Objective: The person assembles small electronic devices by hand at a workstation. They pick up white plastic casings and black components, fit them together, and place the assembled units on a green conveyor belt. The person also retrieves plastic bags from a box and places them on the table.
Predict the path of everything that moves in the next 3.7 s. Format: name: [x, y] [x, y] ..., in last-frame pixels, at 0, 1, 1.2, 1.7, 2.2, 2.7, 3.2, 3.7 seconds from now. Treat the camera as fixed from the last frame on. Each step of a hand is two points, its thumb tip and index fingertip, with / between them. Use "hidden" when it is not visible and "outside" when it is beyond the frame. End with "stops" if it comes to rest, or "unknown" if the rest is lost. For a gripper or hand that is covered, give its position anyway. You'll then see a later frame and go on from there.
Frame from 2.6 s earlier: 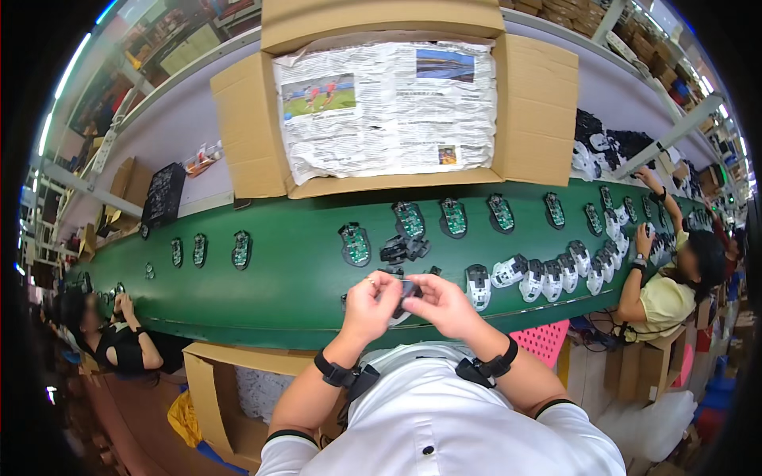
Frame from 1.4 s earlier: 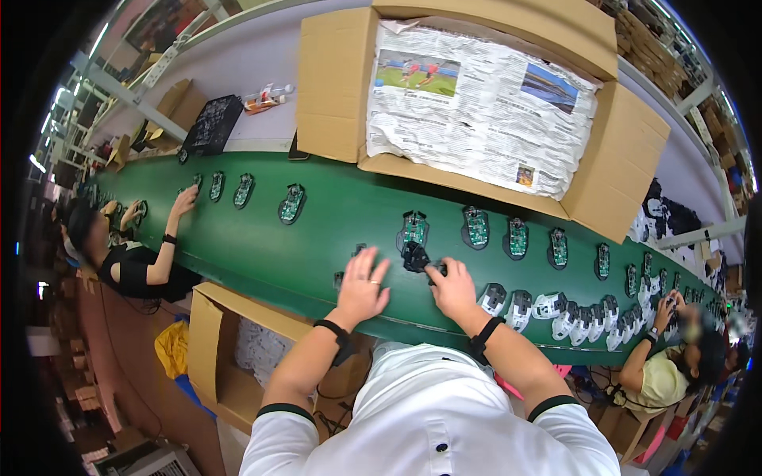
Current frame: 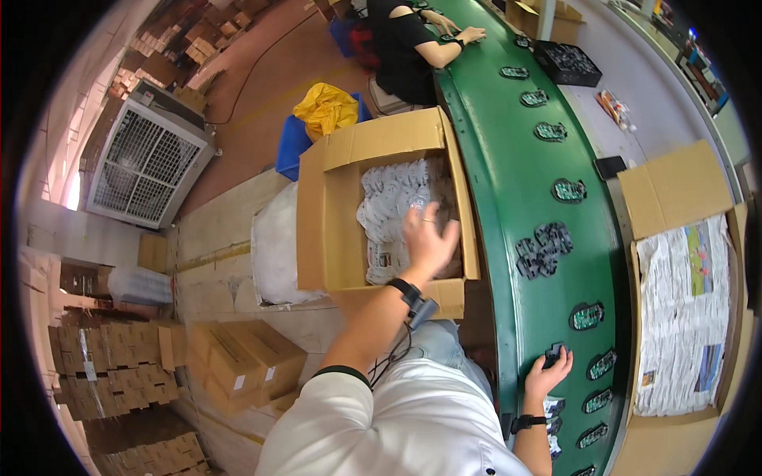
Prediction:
white mouse casing: hidden hidden [394, 206] [531, 174] [543, 186] [554, 247] [539, 316] [550, 325]
white mouse casing: hidden hidden hidden [517, 147] [531, 159] [543, 168] stops
white mouse casing: hidden hidden hidden [505, 157] [512, 155] [526, 162] stops
white mouse casing: hidden hidden hidden [512, 166] [524, 169] [529, 174] stops
white mouse casing: hidden hidden hidden [497, 181] [506, 145] stops
black plastic component: [552, 355] [562, 393] [558, 389] [546, 369] [542, 363] [542, 352] [543, 347] [553, 345]
left hand: [453, 228]/[432, 208] [393, 217]/[368, 213] [392, 214]/[374, 213] [505, 171]/[504, 136] [522, 205]/[545, 182] [540, 258]/[551, 248] [518, 316]/[537, 315] [551, 336]/[577, 320]
right hand: [545, 358]/[565, 348] [551, 377]/[572, 374] [549, 375]/[568, 371] [541, 364]/[562, 363] [536, 359]/[557, 359] [535, 351]/[556, 355] [529, 353]/[555, 349] [548, 354]/[587, 347]

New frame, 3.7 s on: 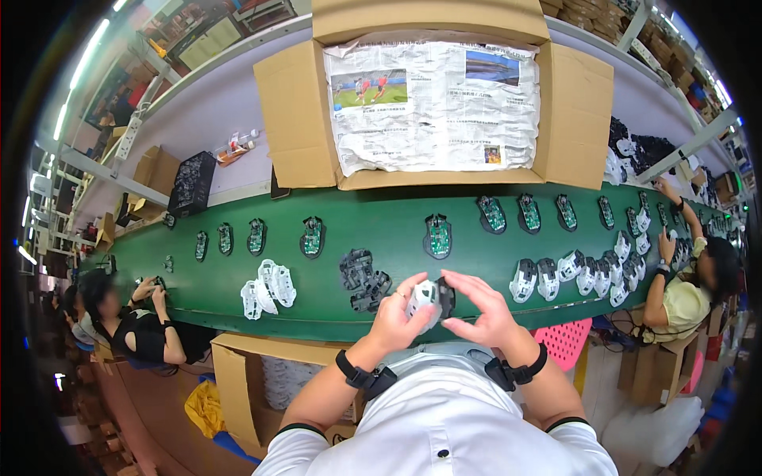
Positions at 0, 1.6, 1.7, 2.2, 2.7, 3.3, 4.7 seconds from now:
white mouse casing: [423, 302] [421, 337] [432, 318] [495, 286] stops
white mouse casing: [270, 276] [270, 276] [270, 276] [272, 277] [314, 273] [341, 276] [403, 306]
black plastic component: [445, 297] [437, 337] [433, 307] [493, 273] stops
black plastic component: hidden hidden hidden [384, 280] [440, 280] [432, 283] [423, 306]
left hand: [431, 310]/[421, 273] [418, 318]/[419, 320] [418, 295]/[412, 284] [296, 299]/[288, 273] [329, 300]/[335, 272] [359, 293]/[335, 272] [410, 297]/[411, 295]
right hand: [446, 323]/[447, 277] [440, 333]/[437, 319] [450, 297]/[448, 289] [396, 289]/[385, 277] [440, 279]/[440, 273] [428, 292]/[429, 272] [432, 312]/[429, 298]

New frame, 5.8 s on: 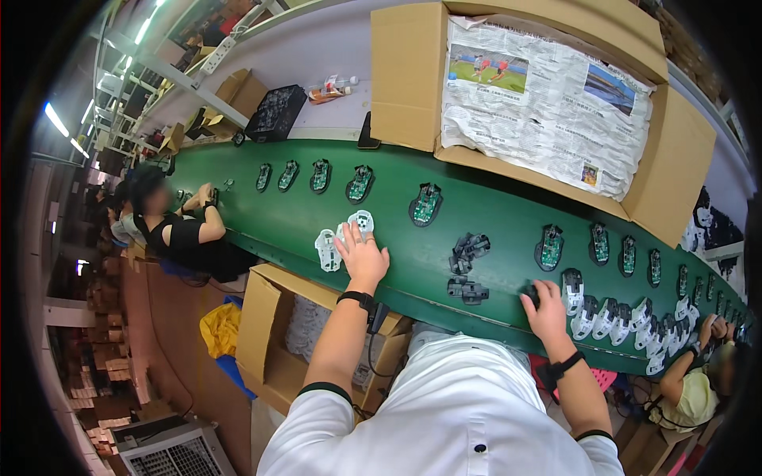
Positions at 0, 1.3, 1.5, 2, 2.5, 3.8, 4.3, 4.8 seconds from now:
white mouse casing: [345, 238] [438, 268] [465, 286] [480, 290] [491, 303] [513, 280] [502, 292] [486, 319]
white mouse casing: [361, 224] [361, 224] [361, 224] [361, 224] [361, 224] [377, 232] [415, 241] [415, 241]
black plastic component: [531, 294] [517, 290] [496, 289] [491, 293] [507, 302] [516, 304] [509, 313] [484, 341]
left hand: [380, 251]/[363, 234] [436, 286]/[436, 270] [452, 285]/[457, 289] [469, 296]/[465, 299] [500, 323]/[481, 308] [375, 229]/[344, 220] [486, 310]/[495, 275] [483, 339]/[491, 319]
right hand: [524, 303]/[537, 285] [513, 306]/[528, 280] [497, 315]/[508, 276] [492, 317]/[505, 279] [491, 323]/[499, 294] [522, 313]/[528, 301] [513, 325]/[519, 313] [499, 345]/[504, 325]

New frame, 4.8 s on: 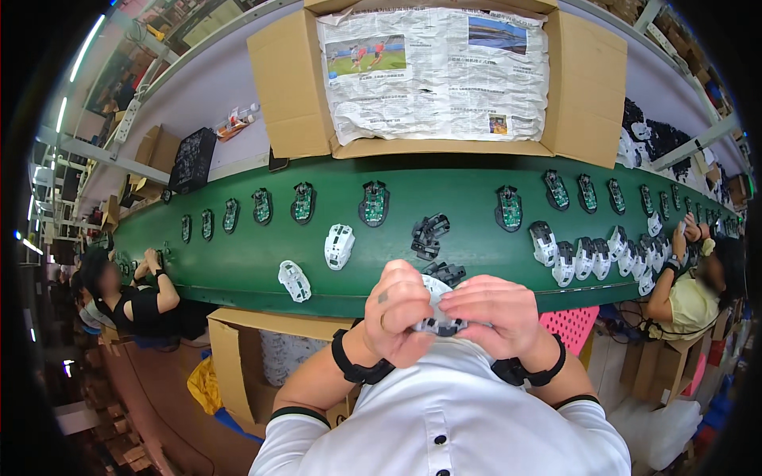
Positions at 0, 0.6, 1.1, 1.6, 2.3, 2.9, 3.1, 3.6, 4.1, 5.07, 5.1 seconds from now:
white mouse casing: [436, 303] [523, 257] stops
white mouse casing: [338, 246] [346, 244] [389, 269] [417, 267] [421, 263] [430, 268] [430, 278] [505, 261] stops
white mouse casing: [294, 281] [294, 281] [294, 281] [294, 281] [294, 281] [294, 281] [294, 281] [302, 272] [346, 252] [396, 262] [393, 260]
black plastic component: [445, 325] [516, 241] [516, 241] [516, 241] [516, 241] [516, 241] [516, 241] hidden hidden hidden hidden
black plastic component: hidden [450, 276] [464, 260] [470, 245] [439, 258] [443, 266] [435, 265] [508, 244] stops
black plastic component: hidden hidden hidden hidden hidden hidden hidden [450, 274] [462, 272] [431, 243] [425, 245]
left hand: [434, 326]/[434, 303] [356, 255]/[329, 242] [380, 257]/[383, 258] [421, 271]/[411, 252] [431, 271]/[423, 254] [432, 254]/[430, 257] [432, 249]/[432, 258] [320, 280]/[298, 267] [363, 259]/[343, 239] [413, 262]/[405, 249] [413, 263]/[406, 249]
right hand: [455, 327]/[453, 305] [464, 287]/[452, 267] [462, 275]/[474, 247] [474, 253]/[475, 239] [426, 285]/[435, 242] [446, 276]/[442, 260] [447, 270]/[442, 264] [456, 288]/[454, 268] [458, 285]/[458, 263] [429, 254]/[429, 235] [425, 256]/[425, 236]

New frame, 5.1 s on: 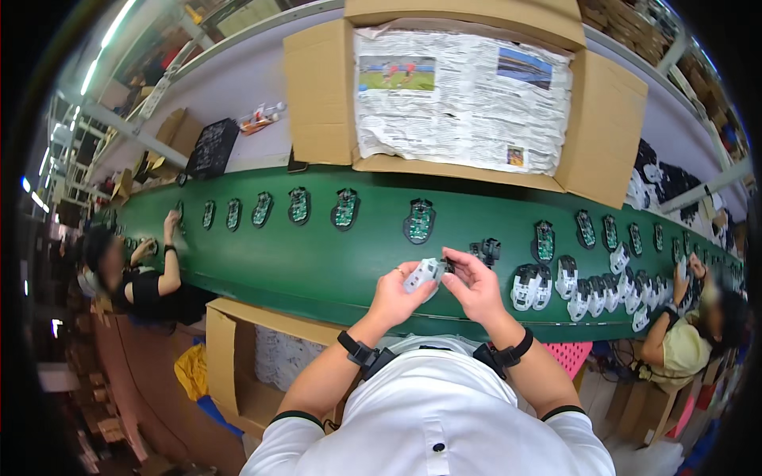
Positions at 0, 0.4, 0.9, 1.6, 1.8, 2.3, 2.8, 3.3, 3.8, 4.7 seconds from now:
white mouse casing: [423, 276] [421, 290] [471, 292] [454, 302] [506, 302] [525, 302] [543, 301] [560, 300] stops
bunch of white mouse casings: hidden hidden hidden hidden hidden hidden hidden [345, 387] [380, 272] [394, 280]
black plastic component: [446, 265] [439, 284] [450, 287] [464, 292] [509, 292] [527, 290] [545, 288] [563, 285] stops
black plastic component: hidden hidden hidden hidden hidden [488, 277] [490, 293] [484, 306] [478, 300] [511, 288]
left hand: [432, 282]/[425, 267] [432, 286]/[431, 279] [483, 301]/[467, 295] [459, 274]/[462, 275] [433, 271]/[435, 269] [270, 364]/[276, 368] [383, 364]/[373, 348] [347, 374]/[347, 364] [393, 270]/[374, 259] [381, 379]/[371, 375]
right hand: [445, 276]/[446, 257] [431, 303]/[435, 266] [473, 312]/[469, 288] [471, 302]/[470, 293] [515, 291]/[519, 286] [487, 284]/[489, 270] [494, 292]/[493, 276] [483, 321]/[488, 294] [471, 313]/[486, 285] [503, 295]/[511, 273]

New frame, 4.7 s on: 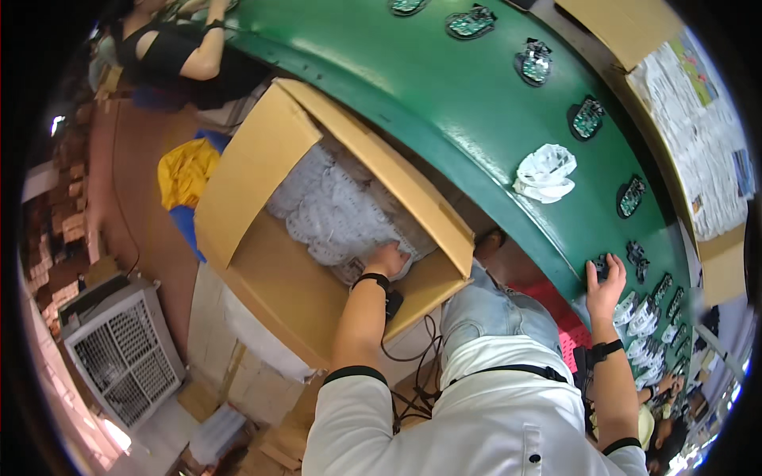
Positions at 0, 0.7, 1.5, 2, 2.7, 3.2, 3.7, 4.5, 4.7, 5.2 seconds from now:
bunch of white mouse casings: [545, 174] [545, 174] [545, 174] [545, 174] [545, 174] [545, 174] [545, 174] [545, 174] [545, 174] [543, 191]
white mouse casing: hidden hidden [625, 267] [630, 239] [632, 251] [634, 255] [598, 263] [610, 279] stops
black plastic component: [600, 268] [590, 283] [651, 272] [680, 268] [654, 260] [650, 269] [611, 259] [620, 269] stops
black plastic component: [635, 252] [635, 252] [635, 252] [635, 252] [635, 252] [635, 252] [635, 252] [598, 229] [597, 222] [579, 208]
left hand: [405, 255]/[394, 244] [398, 266]/[392, 252] [642, 250]/[634, 189] [635, 247]/[639, 199] [637, 274]/[639, 232] [644, 261]/[639, 242] [670, 288]/[675, 272] [670, 469]/[679, 459] [639, 365]/[653, 348] [553, 184]/[537, 149]
right hand: [591, 267]/[609, 256] [577, 290]/[596, 272] [633, 286]/[645, 238] [651, 281]/[689, 239] [626, 285]/[660, 243] [628, 277]/[641, 249] [614, 267]/[609, 262] [594, 239]/[595, 222] [598, 231]/[600, 215] [583, 206]/[590, 194]

